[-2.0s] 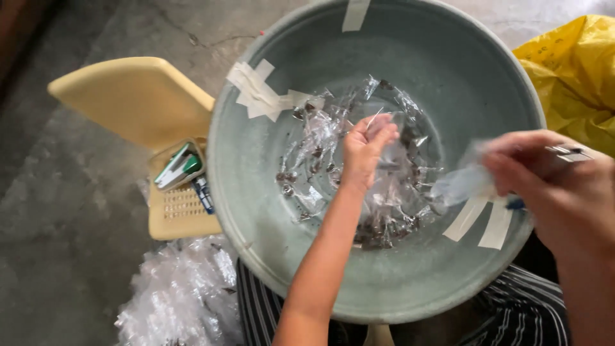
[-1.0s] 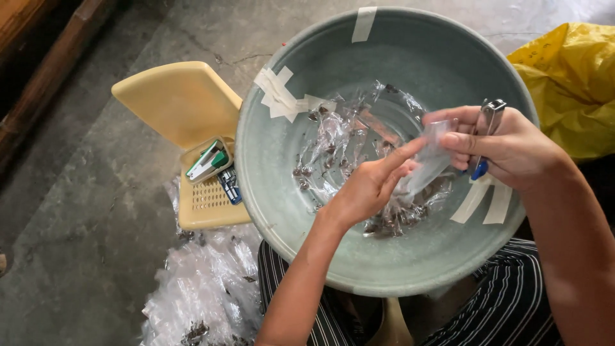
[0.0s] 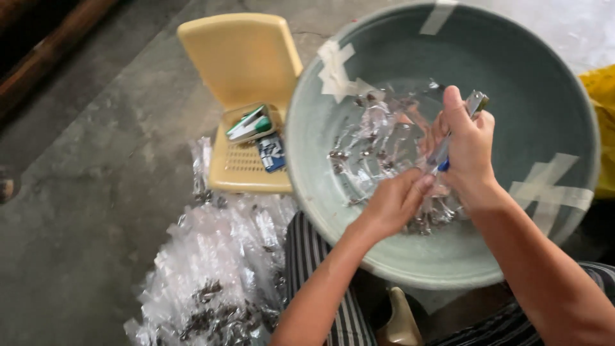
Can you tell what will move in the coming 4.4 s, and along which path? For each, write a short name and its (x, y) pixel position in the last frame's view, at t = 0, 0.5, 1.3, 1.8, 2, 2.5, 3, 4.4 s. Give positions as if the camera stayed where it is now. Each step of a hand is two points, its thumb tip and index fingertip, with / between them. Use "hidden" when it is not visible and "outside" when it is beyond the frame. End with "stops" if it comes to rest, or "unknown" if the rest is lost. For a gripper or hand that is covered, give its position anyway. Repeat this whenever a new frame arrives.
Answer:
metal stapler with blue tip: (459, 130) (316, 169) (214, 241) (191, 238) (187, 232) (177, 232) (237, 252) (226, 224)
bunch of clear plastic spice packets: (432, 178) (270, 224) (204, 244) (192, 247) (188, 241) (178, 241) (227, 260) (188, 249)
left hand: (431, 180)/(428, 191) (296, 224)/(281, 203) (200, 239)/(213, 232) (183, 235)/(202, 232) (172, 233)/(207, 245) (162, 230)/(196, 258) (236, 264)/(244, 285) (213, 263)/(235, 243)
right hand: (452, 87)/(443, 133) (302, 173)/(299, 170) (284, 163)/(285, 162) (295, 153)/(294, 149) (292, 151)/(290, 149) (259, 169)/(263, 159) (239, 252)/(229, 255) (250, 267)/(248, 254)

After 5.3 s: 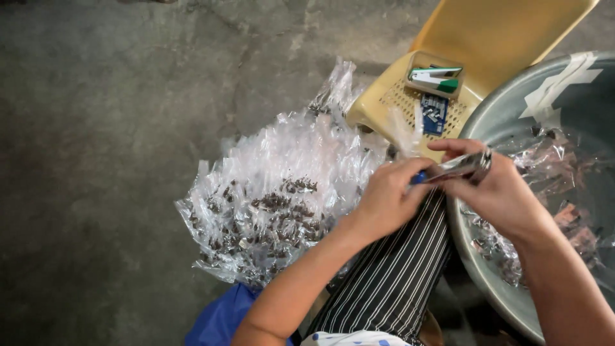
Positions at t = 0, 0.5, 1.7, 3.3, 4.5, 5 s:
metal stapler with blue tip: (452, 169) (484, 152) (443, 147) (430, 154) hidden hidden
bunch of clear plastic spice packets: (404, 144) (402, 144) (399, 148) (384, 179) (325, 169) hidden
left hand: (427, 185)/(439, 169) (413, 190)/(433, 181) (393, 150)/(395, 157) (399, 202)/(394, 150) (316, 174)/(293, 151) (521, 169)/(527, 162)
right hand: (433, 179)/(430, 150) (467, 138)/(456, 141) (419, 123)/(407, 119) (397, 163)/(401, 169) unknown

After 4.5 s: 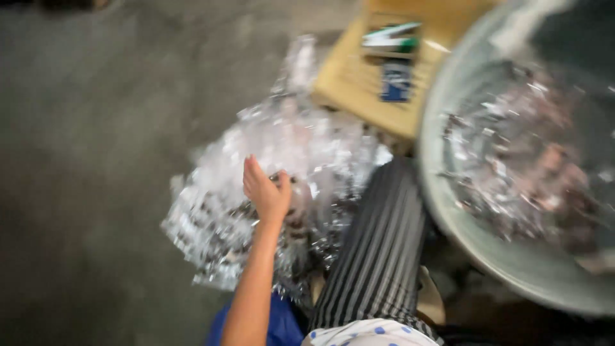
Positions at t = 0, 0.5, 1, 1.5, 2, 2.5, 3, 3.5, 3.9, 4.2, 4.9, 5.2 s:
bunch of clear plastic spice packets: hidden hidden (507, 166) (597, 174) outside outside outside outside outside outside outside outside
left hand: (285, 175)/(256, 156) (500, 125)/(506, 116) (502, 156)/(487, 162) outside (588, 201)/(577, 204) (546, 144)/(529, 122) outside (614, 208)/(601, 211) (531, 125)/(530, 119) outside (574, 196)/(576, 199) (512, 140)/(507, 136)

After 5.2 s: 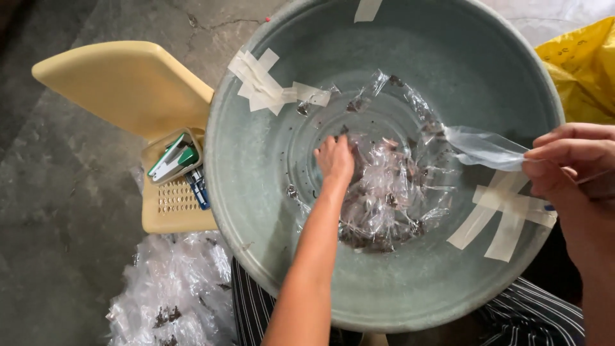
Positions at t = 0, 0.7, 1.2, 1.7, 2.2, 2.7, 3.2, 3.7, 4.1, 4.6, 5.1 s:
metal stapler with blue tip: (538, 193) (485, 165) (523, 164) (604, 185) (583, 178) (479, 189) (499, 156) (436, 165) (458, 163) (460, 170) (462, 178)
bunch of clear plastic spice packets: (485, 149) (418, 183) (435, 191) (477, 193) (463, 161) (406, 218) (411, 199) (405, 218) (176, 252) (170, 292) hidden
left hand: (348, 146)/(345, 143) (407, 195)/(415, 159) (389, 231)/(420, 194) (425, 213)/(429, 205) (341, 161)/(337, 161) (399, 206)/(379, 134) (415, 206)/(418, 226) (415, 233)/(404, 244) (205, 292)/(204, 282) (167, 302)/(140, 296) (321, 177)/(317, 161)
right hand: (529, 158)/(537, 157) (440, 175)/(419, 151) (472, 173)/(447, 158) (514, 170)/(527, 162) (496, 167)/(509, 167) (421, 201)/(424, 190) (446, 140)/(444, 128) (416, 132)/(411, 169) (435, 160)/(451, 182) (361, 182)/(372, 184) (428, 194)/(436, 195)

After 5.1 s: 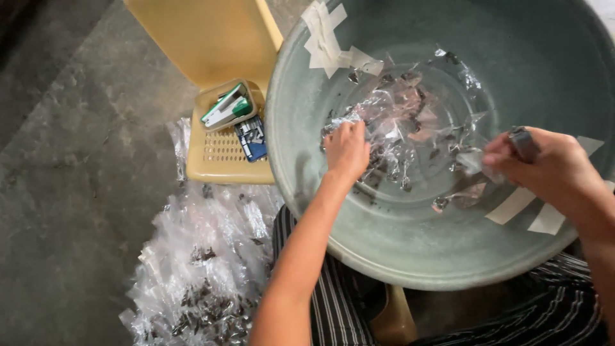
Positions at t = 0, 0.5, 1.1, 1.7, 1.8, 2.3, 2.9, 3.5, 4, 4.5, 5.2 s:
metal stapler with blue tip: (523, 146) (609, 184) outside outside outside outside outside outside (595, 149) outside outside
bunch of clear plastic spice packets: (476, 163) (516, 124) (541, 129) (569, 135) (568, 135) (583, 146) outside (572, 149) (524, 171) (533, 159) (563, 130)
left hand: (362, 145)/(361, 129) (360, 122)/(360, 117) (421, 150)/(419, 149) (491, 102)/(477, 83) (487, 116)/(483, 93) (490, 180)/(495, 194) (474, 149)/(478, 143) (463, 111)/(490, 112) (516, 132)/(542, 152) (537, 115)/(527, 113) (536, 126)/(535, 114)
right hand: (484, 160)/(491, 163) (592, 143)/(578, 127) unknown

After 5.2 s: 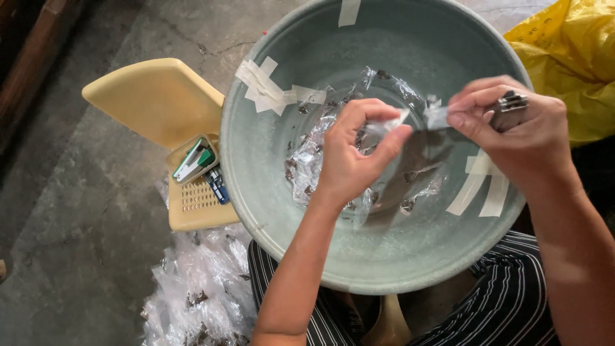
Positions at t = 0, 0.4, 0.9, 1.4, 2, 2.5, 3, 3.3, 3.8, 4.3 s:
metal stapler with blue tip: (507, 113) (483, 130) (522, 126) outside (494, 127) (587, 109) (605, 117) (516, 117) (518, 111) (465, 125)
bunch of clear plastic spice packets: (435, 123) (417, 175) (446, 143) (503, 120) (437, 146) (475, 128) (490, 127) (446, 149) (442, 163) (415, 157)
left hand: (399, 128)/(395, 119) (412, 143)/(410, 92) (446, 162)/(454, 134) (406, 166)/(409, 159) (434, 127)/(413, 79) (436, 147)/(442, 146) (401, 137)/(404, 136) (422, 108)/(416, 102) (406, 164)/(424, 156) (436, 174)/(442, 142)
right hand: (447, 116)/(456, 113) (438, 150)/(426, 123) (464, 128)/(471, 127) (532, 103)/(559, 101) (452, 141)/(456, 146) (512, 108)/(524, 101) (522, 106)/(536, 109) (469, 124)/(475, 136) (462, 117)/(469, 106) (423, 145)/(430, 134)

